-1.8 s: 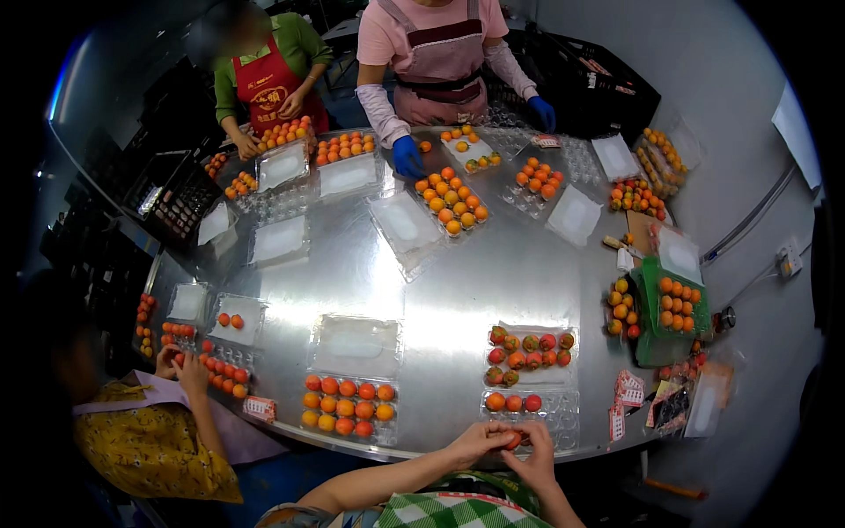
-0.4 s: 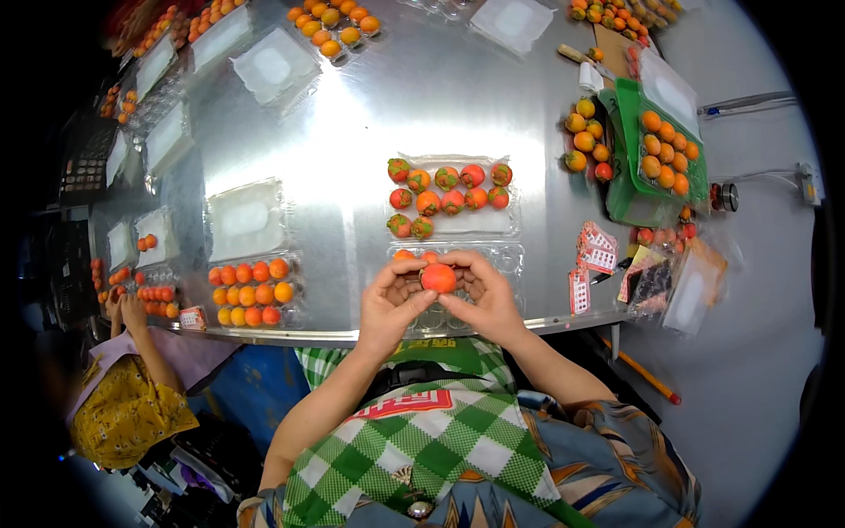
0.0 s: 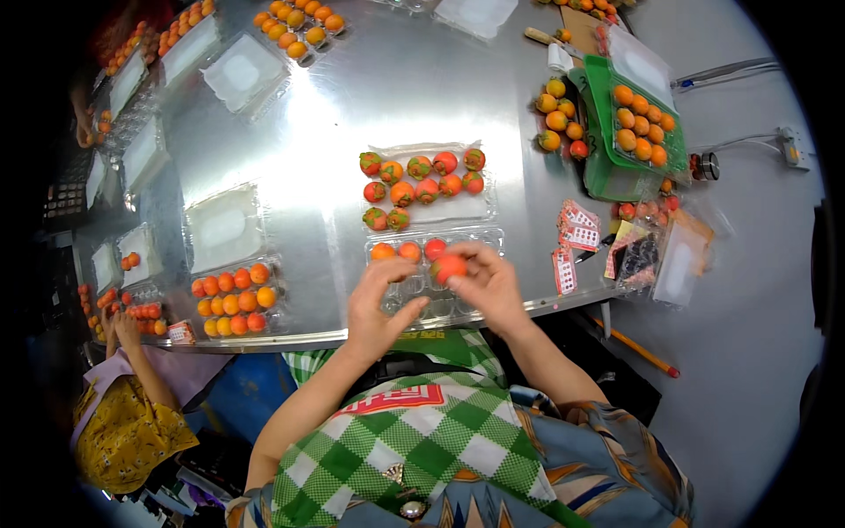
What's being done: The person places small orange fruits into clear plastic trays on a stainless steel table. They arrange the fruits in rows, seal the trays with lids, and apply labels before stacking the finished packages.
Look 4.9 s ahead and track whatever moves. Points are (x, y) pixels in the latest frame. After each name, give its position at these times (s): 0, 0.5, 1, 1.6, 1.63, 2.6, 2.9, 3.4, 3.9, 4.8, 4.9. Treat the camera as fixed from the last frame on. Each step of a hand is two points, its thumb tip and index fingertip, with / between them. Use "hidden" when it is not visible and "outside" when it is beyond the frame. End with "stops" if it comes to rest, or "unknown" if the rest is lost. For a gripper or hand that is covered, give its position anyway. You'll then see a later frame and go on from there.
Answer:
clear plastic clamshell tray: (433, 231) (433, 231) (428, 233) (415, 221) stops
small red-orange fruit: (449, 268) (463, 249) (447, 233) stops
small orange fruit: (473, 182) (473, 182) (473, 182) (473, 182) (473, 182) (407, 251) (470, 218) (475, 230) stops
small orange fruit: (375, 219) (375, 219) (375, 219) (375, 219) (375, 219) (375, 219) (375, 219) (359, 212) (380, 244) (356, 261) (352, 265)
left hand: (418, 296)/(410, 267) (373, 280)/(365, 258) (377, 275)/(365, 252) (357, 274)/(346, 251) (356, 273)/(344, 250) (409, 270)/(400, 235) (357, 237)/(344, 209) (367, 229)/(357, 200) (391, 261)/(376, 231) (352, 263)/(365, 242) (355, 272)/(358, 249)
right hand: (451, 280)/(450, 248) (462, 258)/(464, 239) (487, 232)/(499, 214) (462, 189)/(474, 164) (460, 188)/(472, 164) (409, 258)/(409, 232) (467, 229)/(476, 207) (477, 238)/(478, 222) (405, 251)/(398, 241) (392, 218)/(385, 199) (404, 220)/(403, 208)

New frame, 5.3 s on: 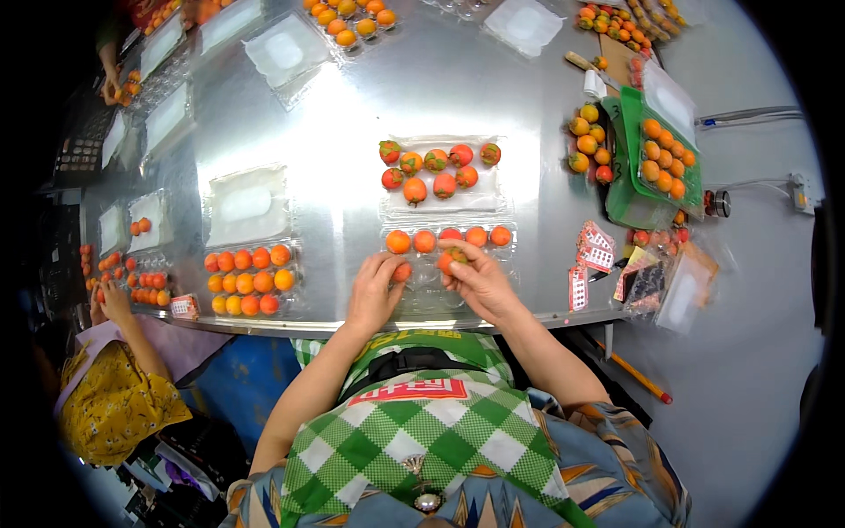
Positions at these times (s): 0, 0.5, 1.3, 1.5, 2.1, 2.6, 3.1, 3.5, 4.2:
small orange fruit: (452, 261) (430, 274) (437, 269) (428, 269) stops
small red-orange fruit: (444, 185) (444, 185) (444, 185) (444, 185) (439, 193) (436, 250) (437, 281) (458, 271) hidden
small red fruit: (392, 178) (392, 178) (392, 178) (392, 178) (393, 180) (407, 279) (409, 295) (399, 284) (437, 289)
left hand: (401, 282)/(404, 264) (428, 287)/(423, 256) (391, 269)/(373, 242) (382, 264)/(370, 238) (396, 195)/(388, 170) (405, 249)/(420, 255) (435, 294)/(434, 264) (406, 289)/(414, 259) (416, 278)/(428, 267)
right hand: (453, 265)/(442, 245) (431, 286)/(433, 258) (440, 284)/(439, 261) (432, 279)/(430, 262) (445, 209)/(441, 182) (436, 267)/(445, 232) (440, 296)/(444, 266) (460, 283)/(464, 262) (439, 295)/(445, 268)

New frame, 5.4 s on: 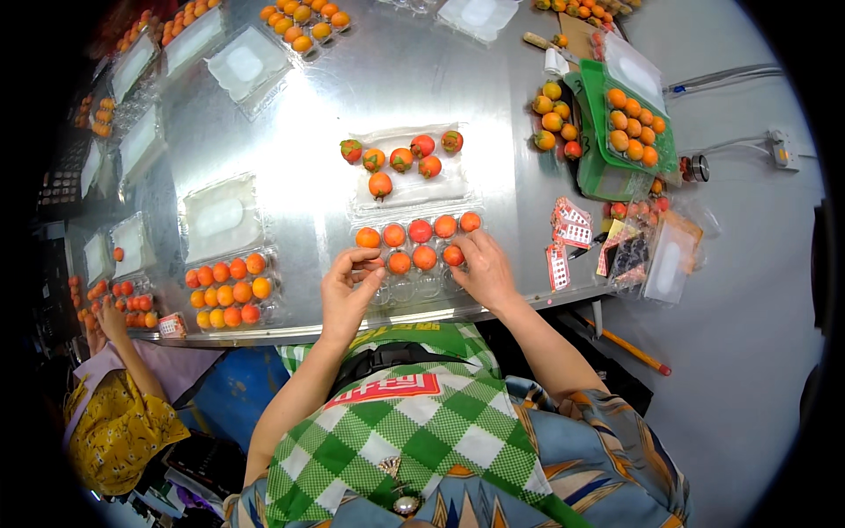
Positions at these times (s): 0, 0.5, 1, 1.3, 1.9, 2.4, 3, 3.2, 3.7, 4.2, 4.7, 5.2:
small red fruit: (453, 255) (378, 300) (378, 292) stops
small orange fruit: (429, 166) (429, 166) (427, 168) (428, 182) (418, 239) (402, 282) (410, 295) (402, 292) stops
small orange fruit: (380, 185) (380, 185) (380, 185) (380, 185) (378, 199) (372, 295) (355, 289) (362, 290) (407, 277) (433, 287) stops
small red-orange fruit: (401, 160) (401, 160) (401, 160) (401, 160) (401, 160) (401, 160) (401, 160) (401, 160) (401, 160) (401, 160) (401, 160) (411, 182)
left hand: (382, 272)/(377, 253) (347, 262)/(347, 253) (351, 265)/(350, 257) (372, 227)/(368, 207) (385, 208)/(379, 190) (391, 289)/(391, 265) (353, 281)/(365, 263) (349, 284)/(372, 271) (364, 268)/(390, 276) (364, 275)/(375, 272) (366, 275)/(374, 273) (366, 264)/(375, 260)
right hand: (457, 266)/(458, 245) (389, 306)/(382, 294) (432, 185)/(430, 166) (436, 183)/(427, 173) (422, 246)/(407, 228) (401, 297)/(396, 263) (416, 303)/(411, 285) (413, 300)/(407, 284) (407, 296)/(401, 258) (440, 299)/(435, 275) (426, 217)/(425, 198) (407, 194)/(410, 178)

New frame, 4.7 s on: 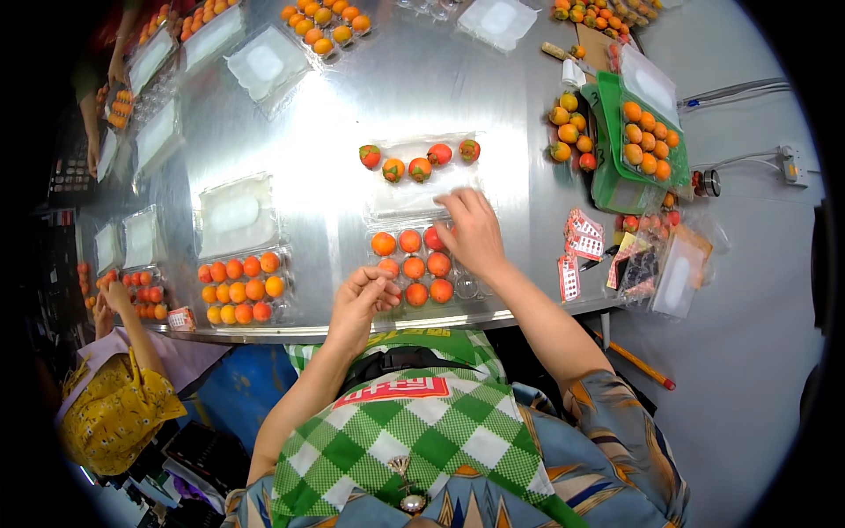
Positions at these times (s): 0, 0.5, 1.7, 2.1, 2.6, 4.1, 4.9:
small red-orange fruit: (420, 169) (430, 189) (422, 286) (471, 288) stops
small red-orange fruit: (438, 154) (438, 154) (438, 154) (438, 154) (438, 154) (440, 222) (416, 286)
small red fruit: (469, 150) (469, 150) (469, 150) (469, 150) (469, 149) (391, 272) (396, 315)
left hand: (381, 278)/(390, 276) (381, 267)/(391, 264) (403, 283)/(425, 291) (393, 280)/(404, 277) (393, 270)/(401, 268) (388, 263)/(410, 255) (404, 287)/(422, 274)
right hand: (443, 224)/(443, 205) (426, 200)/(429, 184) (428, 300)/(422, 261) (473, 298)/(474, 276) (467, 186)/(471, 164) (441, 238)/(435, 204) (420, 302)/(415, 266)

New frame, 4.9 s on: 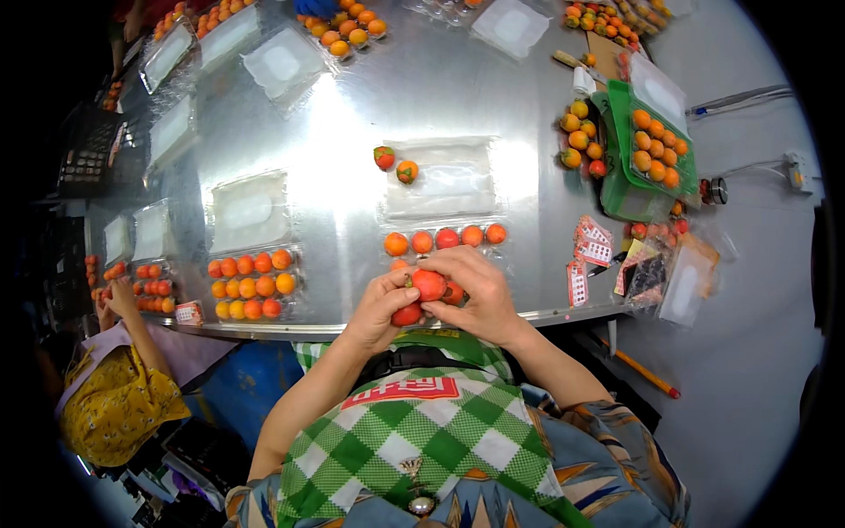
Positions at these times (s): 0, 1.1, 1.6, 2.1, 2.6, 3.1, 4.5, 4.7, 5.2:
small red-orange fruit: (426, 285) (473, 261) stops
small red fruit: (407, 313) (444, 288) (515, 253) (502, 261) stops
small yellow-orange fruit: (407, 172) (407, 172) (407, 172) (407, 172) (405, 173) (368, 247) (366, 271) (367, 275) (390, 290)
small red fruit: (384, 158) (384, 158) (384, 158) (384, 158) (384, 158) (384, 158) (400, 247) (410, 246) (423, 269)
left hand: (415, 286)/(433, 274) (437, 305)/(435, 268) (414, 294)/(403, 254) (408, 291)/(400, 257) (405, 284)/(396, 251) (361, 222)/(379, 213) (394, 261)/(391, 227) (392, 266)/(389, 229) (416, 283)/(414, 250)
right hand: (430, 301)/(427, 265) (445, 296)/(441, 270) (509, 267)/(521, 243) (503, 273)/(507, 253) (408, 188)/(414, 162) (388, 232)/(385, 202) (419, 234)/(402, 241) (417, 254)/(411, 231) (426, 291)/(424, 251)

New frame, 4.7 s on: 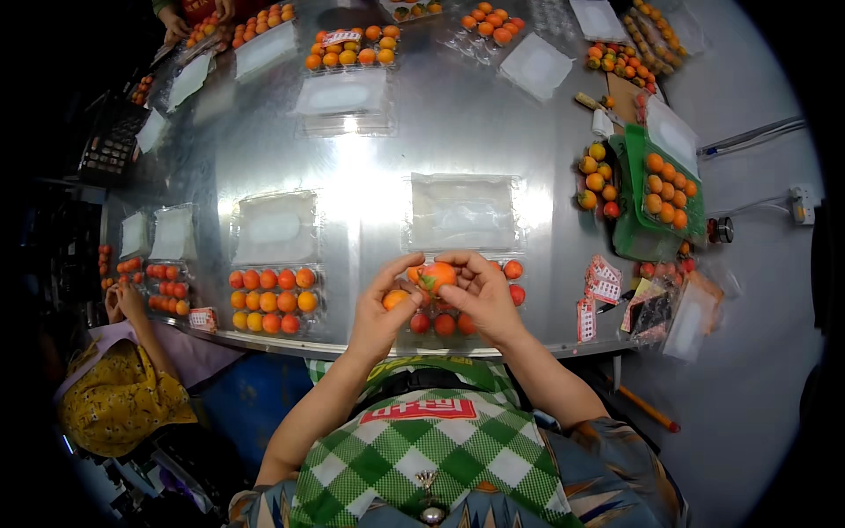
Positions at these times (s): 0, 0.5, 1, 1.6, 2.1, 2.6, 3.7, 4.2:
clear plastic clamshell tray: (463, 256) (463, 256) (463, 256) (463, 256) (463, 256) (463, 256) (465, 293) (461, 300)
small yellow-orange fruit: (396, 301) (417, 317) (420, 320) (444, 314) (445, 311) (376, 320) (340, 323) (340, 323)
small red fruit: (437, 277) (447, 299) (448, 305) (518, 327) (513, 315) (514, 317) (514, 317) hidden
left hand: (419, 295)/(419, 260) (440, 313)/(439, 281) (446, 323)/(441, 286) (445, 327)/(454, 295) (449, 332)/(448, 295) (376, 301)/(381, 303) (371, 279)/(376, 269) (407, 314)/(408, 311)
right hand: (445, 286)/(439, 263) (449, 321)/(451, 283) (457, 315)/(457, 284) (514, 334)/(523, 316) (512, 320)/(516, 307) (537, 251)/(540, 244) (554, 247)/(532, 251) (519, 298)/(519, 302)

